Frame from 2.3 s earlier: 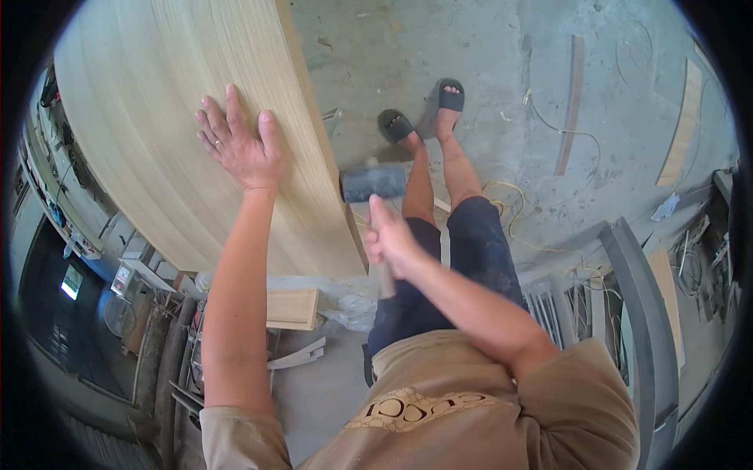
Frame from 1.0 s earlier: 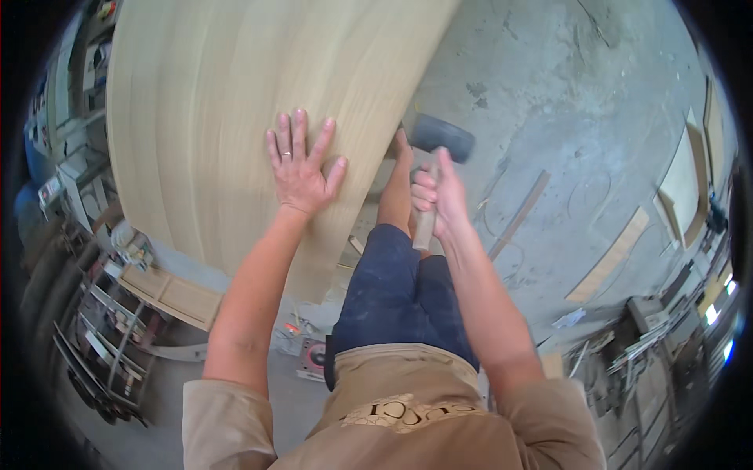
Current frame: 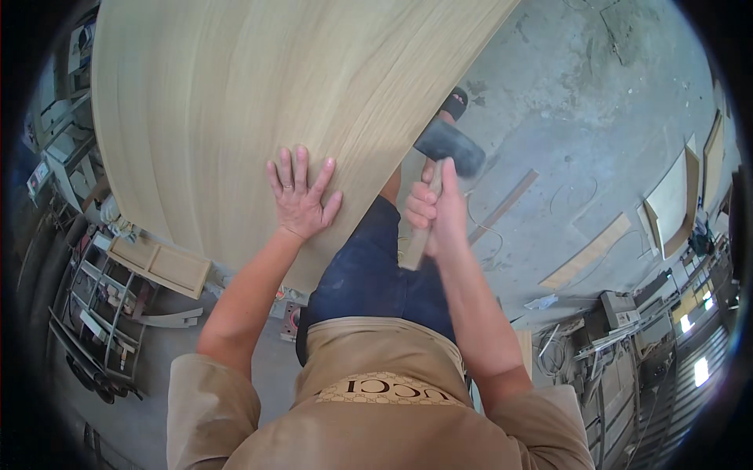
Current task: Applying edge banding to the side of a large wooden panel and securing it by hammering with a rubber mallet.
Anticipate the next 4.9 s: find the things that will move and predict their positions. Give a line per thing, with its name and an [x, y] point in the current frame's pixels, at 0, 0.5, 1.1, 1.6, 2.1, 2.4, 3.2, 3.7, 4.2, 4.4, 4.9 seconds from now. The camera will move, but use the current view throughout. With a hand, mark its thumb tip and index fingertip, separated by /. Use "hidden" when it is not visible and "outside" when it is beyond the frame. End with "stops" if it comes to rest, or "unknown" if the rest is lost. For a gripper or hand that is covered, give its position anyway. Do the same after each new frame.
black rubber mallet with wooden handle: [447, 153] [475, 156] [449, 155] [416, 175] [392, 177] [393, 173] [469, 189] [522, 163] [456, 120] [510, 128] [502, 111]
right hand: [461, 163]/[438, 176] [476, 167]/[451, 180] [444, 161]/[420, 177] [412, 184]/[391, 202] [392, 188]/[374, 208] [391, 189]/[375, 205] [463, 199]/[451, 207] [514, 186]/[489, 180] [463, 144]/[433, 140] [502, 141]/[477, 142] [510, 137]/[486, 146]

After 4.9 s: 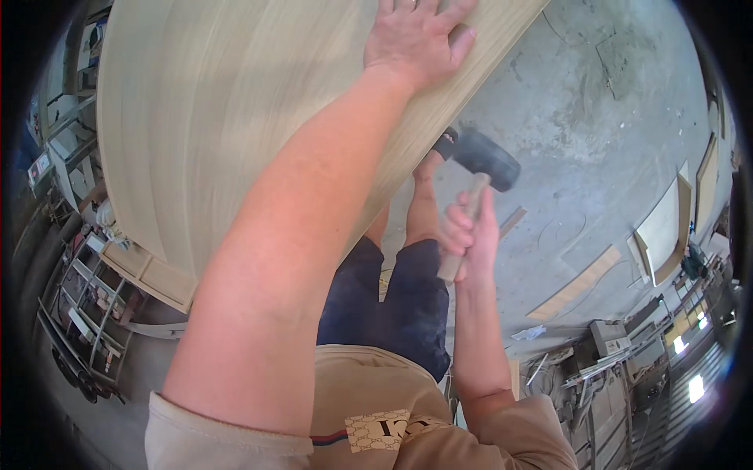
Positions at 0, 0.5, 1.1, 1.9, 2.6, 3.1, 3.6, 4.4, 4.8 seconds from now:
black rubber mallet with wooden handle: [485, 164] [452, 181] [443, 187] [535, 121] [483, 130] [475, 168] [468, 130] [547, 94] [572, 79]
right hand: [491, 189]/[466, 198] [466, 210]/[441, 219] [456, 210]/[430, 222] [531, 143]/[508, 147] [493, 158]/[468, 167] [459, 184]/[429, 199] [476, 151]/[447, 167] [550, 112]/[537, 122] [566, 94]/[555, 97]

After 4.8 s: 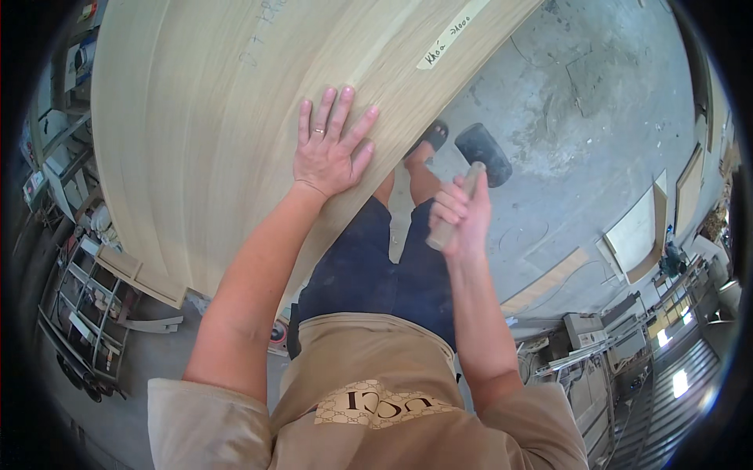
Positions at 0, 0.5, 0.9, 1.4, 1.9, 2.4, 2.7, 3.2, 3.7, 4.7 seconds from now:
black rubber mallet with wooden handle: [481, 159] [477, 127] [509, 135] [484, 128] [510, 148] [419, 161] [402, 176] [404, 203] [454, 129] [487, 84]
right hand: [476, 170]/[457, 181] [487, 151]/[467, 164] [501, 147]/[478, 156] [474, 145]/[450, 158] [496, 163]/[472, 161] [422, 187]/[393, 201] [406, 203]/[378, 221] [403, 221]/[377, 233] [457, 155]/[427, 166] [494, 111]/[473, 114]

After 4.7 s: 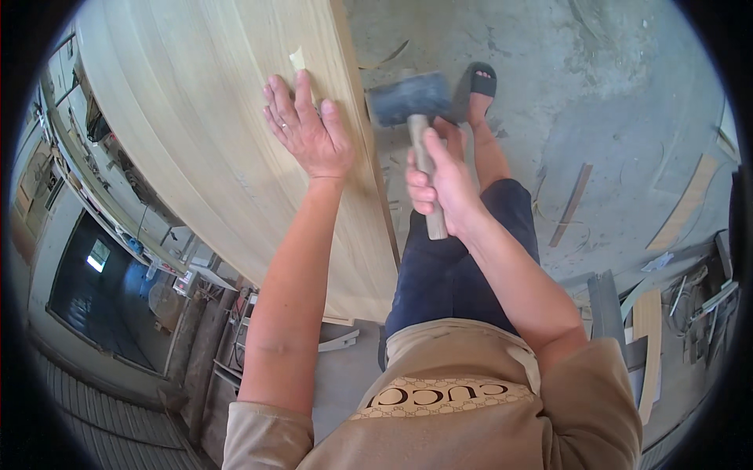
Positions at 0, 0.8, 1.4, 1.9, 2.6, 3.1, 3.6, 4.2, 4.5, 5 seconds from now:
black rubber mallet with wooden handle: [412, 106] [498, 66] [517, 25] [408, 30] [397, 11] outside outside outside outside outside
left hand: [330, 102]/[302, 72] [337, 102]/[302, 70] [338, 104]/[305, 73] [347, 102]/[314, 71] [366, 110]/[321, 77] [344, 21]/outside unknown
right hand: [436, 129]/[418, 147] [498, 96]/[457, 109] [502, 56]/[464, 73] [439, 47]/[412, 81] [426, 24]/[409, 59] outside [538, 8]/[507, 15] outside/[414, 20] outside outside

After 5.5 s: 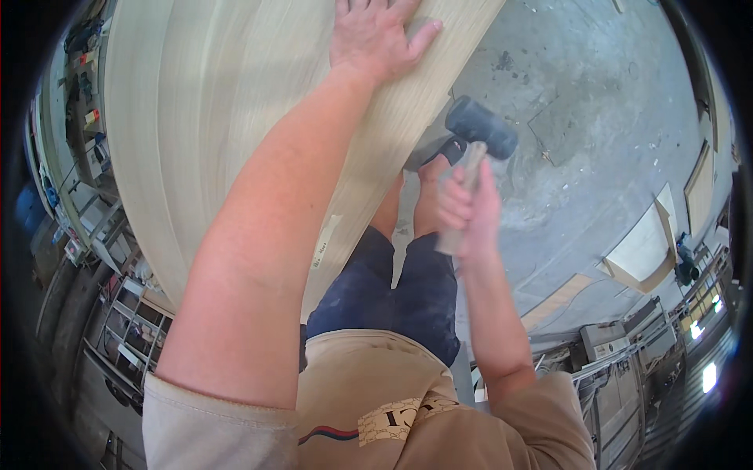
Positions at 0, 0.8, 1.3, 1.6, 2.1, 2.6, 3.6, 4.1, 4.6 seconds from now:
black rubber mallet with wooden handle: [480, 133] [503, 108] [495, 90] [554, 113] [534, 49] [594, 90] [579, 36] [611, 53] [556, 5]
left hand: [440, 24]/outside [419, 31]/outside [405, 33]/outside stops
right hand: [484, 166]/[461, 179] [500, 136]/[483, 150] [515, 124]/[487, 126] [545, 123]/[522, 115] [541, 81]/[519, 87] [575, 90]/[556, 91] [576, 54]/[560, 51] [612, 68]/[597, 65] [574, 29]/[556, 26]

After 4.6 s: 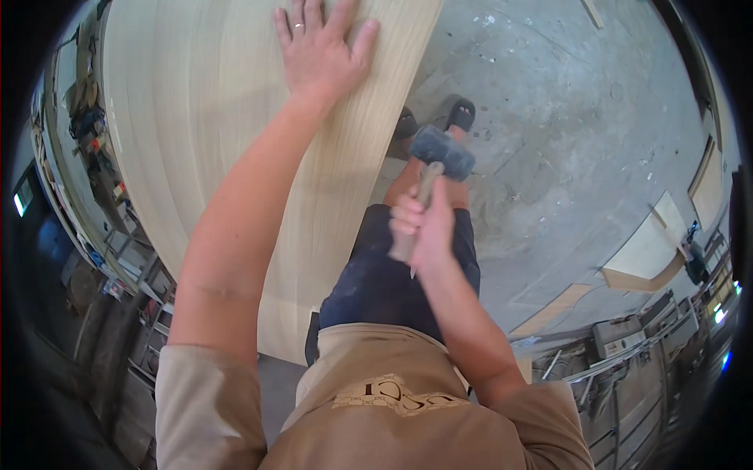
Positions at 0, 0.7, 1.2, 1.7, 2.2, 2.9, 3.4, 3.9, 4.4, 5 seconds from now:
black rubber mallet with wooden handle: [440, 156] [435, 133] [512, 92] [463, 68] [524, 46] outside [602, 15] [459, 35] [446, 40] [555, 72]
left hand: [373, 24]/outside [368, 26]/outside [373, 24]/outside [372, 31]/outside [369, 36]/outside [362, 46]/[349, 4] [341, 53]/[333, 10] unknown
right hand: [457, 180]/[429, 194] [458, 158]/[434, 181] [511, 120]/[488, 136] [497, 98]/[472, 110] [529, 67]/[507, 77] [501, 19]/[482, 36] [588, 27]/[566, 25] [485, 65]/[462, 83] [452, 63]/[434, 88] [555, 81]/[543, 97]

